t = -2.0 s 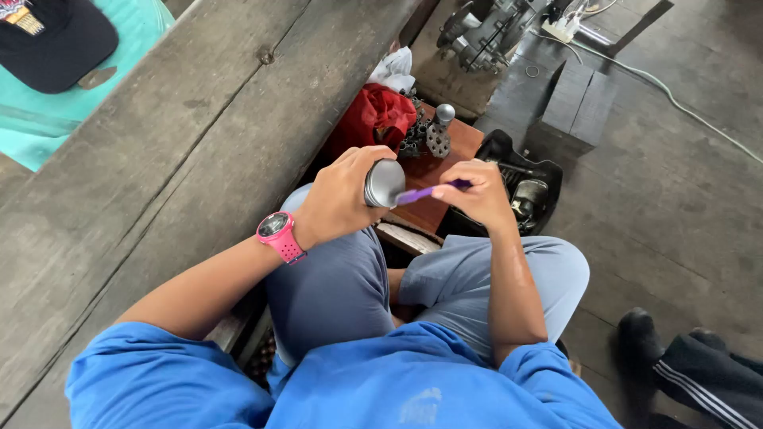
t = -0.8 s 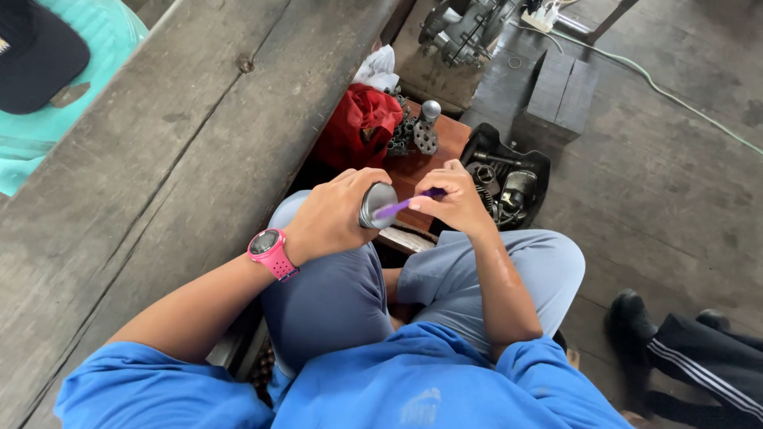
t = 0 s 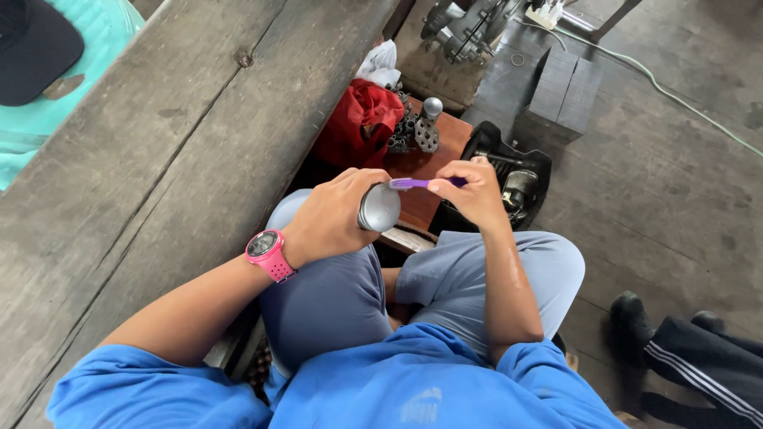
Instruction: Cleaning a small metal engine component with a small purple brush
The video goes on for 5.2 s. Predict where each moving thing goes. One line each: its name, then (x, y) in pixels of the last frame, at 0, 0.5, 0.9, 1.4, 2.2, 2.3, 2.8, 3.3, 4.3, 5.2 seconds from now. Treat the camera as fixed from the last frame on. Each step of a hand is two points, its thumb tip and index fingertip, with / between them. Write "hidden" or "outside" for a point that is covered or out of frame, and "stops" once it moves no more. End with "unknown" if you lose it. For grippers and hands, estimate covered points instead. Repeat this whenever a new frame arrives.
purple toothbrush: (427, 184) (429, 188) (429, 206) (413, 217) (438, 202) (439, 194) (429, 214) (424, 194) (430, 211) (432, 186)
right hand: (426, 185)/(434, 188) (429, 190)/(444, 190) (429, 202)/(447, 200) (408, 215)/(427, 210) (434, 201)/(455, 196) (437, 193)/(457, 190) (427, 208)/(448, 206) (426, 194)/(441, 196) (429, 208)/(451, 206) (429, 188)/(445, 187)

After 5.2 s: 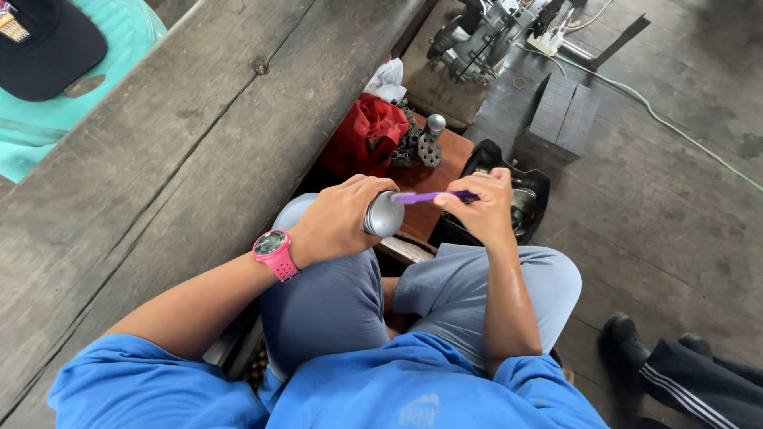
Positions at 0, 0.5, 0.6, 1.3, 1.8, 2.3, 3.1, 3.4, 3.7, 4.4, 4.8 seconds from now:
silver metal piston: (383, 214) (384, 214) (384, 216) (385, 214) (385, 216) (385, 215) (423, 243) (414, 233) (389, 205) (382, 199) (381, 197)
purple toothbrush: (435, 195) (434, 201) (426, 208) (427, 216) (423, 206) (421, 216) (484, 233) (461, 219) (413, 205) (421, 196) (424, 198)
left hand: (379, 234)/(395, 190) (378, 234)/(395, 191) (378, 236)/(397, 193) (381, 235)/(396, 192) (379, 240)/(398, 194) (380, 237)/(397, 193) (419, 251)/(443, 220) (404, 244)/(430, 208) (382, 228)/(402, 179) (377, 220)/(394, 178) (377, 221)/(392, 176)
right hand: (432, 197)/(448, 197) (431, 203)/(446, 201) (422, 207)/(437, 205) (422, 217)/(436, 212) (419, 209)/(431, 206) (419, 216)/(435, 213) (486, 234)/(503, 234) (461, 219)/(474, 217) (410, 204)/(414, 206) (423, 197)/(429, 194) (424, 199)/(434, 199)

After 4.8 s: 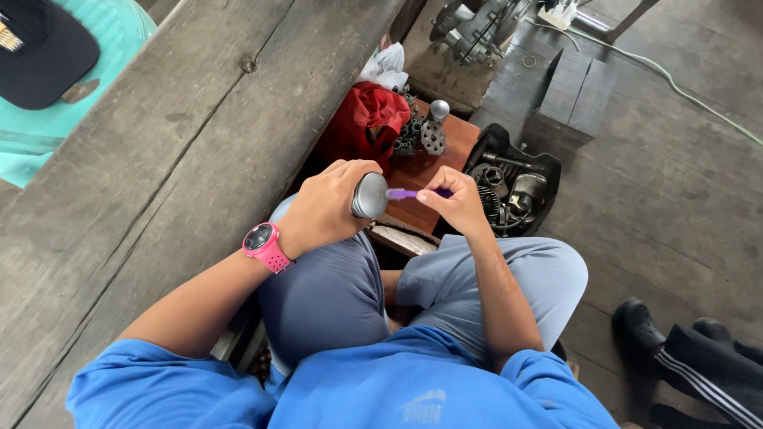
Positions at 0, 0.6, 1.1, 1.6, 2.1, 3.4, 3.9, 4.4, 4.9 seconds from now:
purple toothbrush: (417, 193) (418, 185) (422, 194) (419, 201) (412, 212) (422, 197) (414, 212) (421, 201) (429, 204)
right hand: (417, 194)/(428, 193) (419, 187)/(430, 188) (423, 197)/(434, 194) (418, 202)/(431, 194) (409, 212)/(424, 203) (417, 198)/(429, 193) (408, 215)/(420, 206) (416, 202)/(427, 195) (426, 205)/(437, 198)

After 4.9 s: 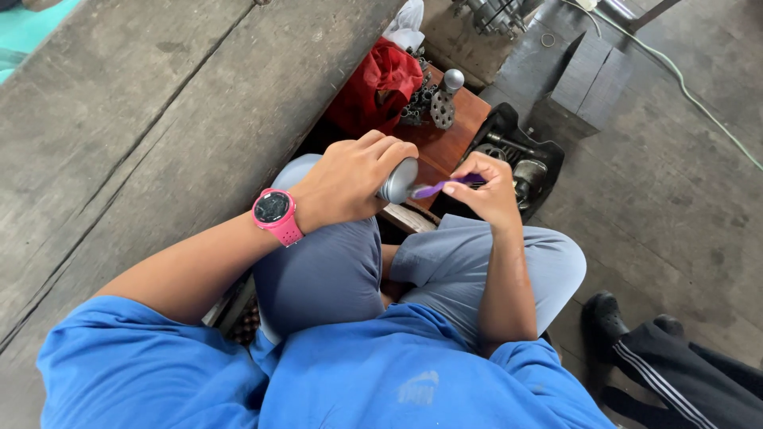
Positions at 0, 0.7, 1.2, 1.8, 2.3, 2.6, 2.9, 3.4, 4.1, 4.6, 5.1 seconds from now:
silver metal piston: (398, 180) (402, 184) (400, 185) (397, 185) (396, 176) (395, 168) (397, 178) (397, 178) (387, 162) stops
purple toothbrush: (445, 185) (444, 179) (452, 172) (440, 179) (436, 173) (443, 176) (430, 172) (456, 163) (454, 182) (464, 156) (443, 164)
left hand: (383, 194)/(412, 152) (383, 199)/(413, 158) (380, 198)/(412, 160) (379, 200)/(412, 159) (380, 192)/(412, 148) (381, 184)/(410, 130) (380, 190)/(411, 123) (376, 192)/(407, 147) (391, 192)/(399, 137) stops
right hand: (441, 186)/(454, 179) (441, 182)/(454, 175) (446, 176)/(459, 170) (435, 181)/(448, 174) (430, 173)/(440, 170) (442, 180)/(455, 171) (426, 173)/(436, 172) (456, 166)/(475, 166) (454, 183)/(440, 189) (449, 175)/(443, 165) (456, 169)/(443, 162)

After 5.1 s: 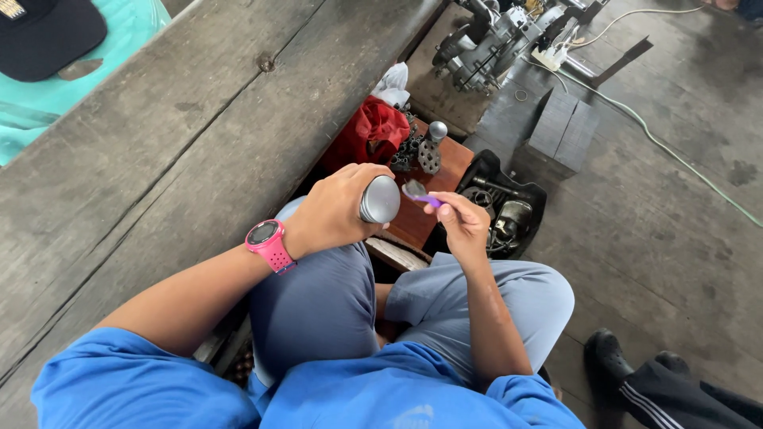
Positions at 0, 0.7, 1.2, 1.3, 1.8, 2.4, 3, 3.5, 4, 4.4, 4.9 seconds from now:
purple toothbrush: (430, 200) (432, 216) (416, 213) (422, 211) (427, 206) (418, 201) (426, 195) (418, 212) (412, 217) (419, 198) (422, 200)
right hand: (442, 205)/(431, 198) (436, 219)/(427, 216) (422, 218)/(430, 213) (426, 217)/(435, 212) (434, 213)/(437, 208) (431, 204)/(422, 212) (439, 194)/(433, 209) (424, 206)/(423, 217) (418, 211)/(418, 222) (431, 199)/(425, 211) (432, 199)/(430, 206)

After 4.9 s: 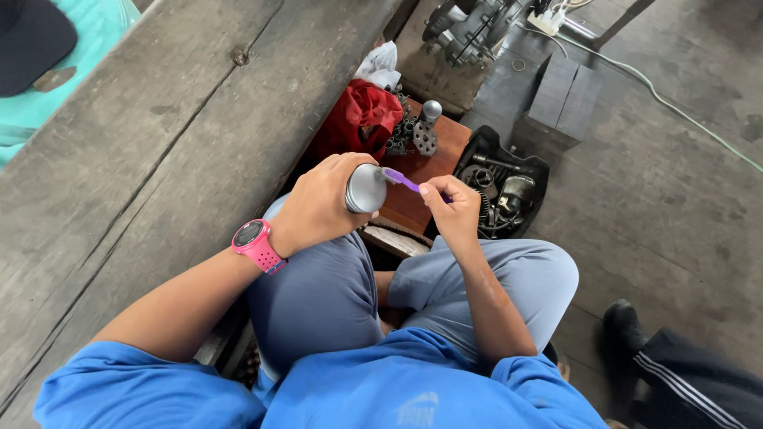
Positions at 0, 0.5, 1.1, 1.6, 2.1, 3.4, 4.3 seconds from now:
right hand: (423, 184)/(421, 191) (415, 191)/(417, 193) (416, 191)/(418, 192) (418, 188)/(419, 189) (418, 188)/(420, 191) (412, 195)/(413, 197) (411, 197)/(414, 196)

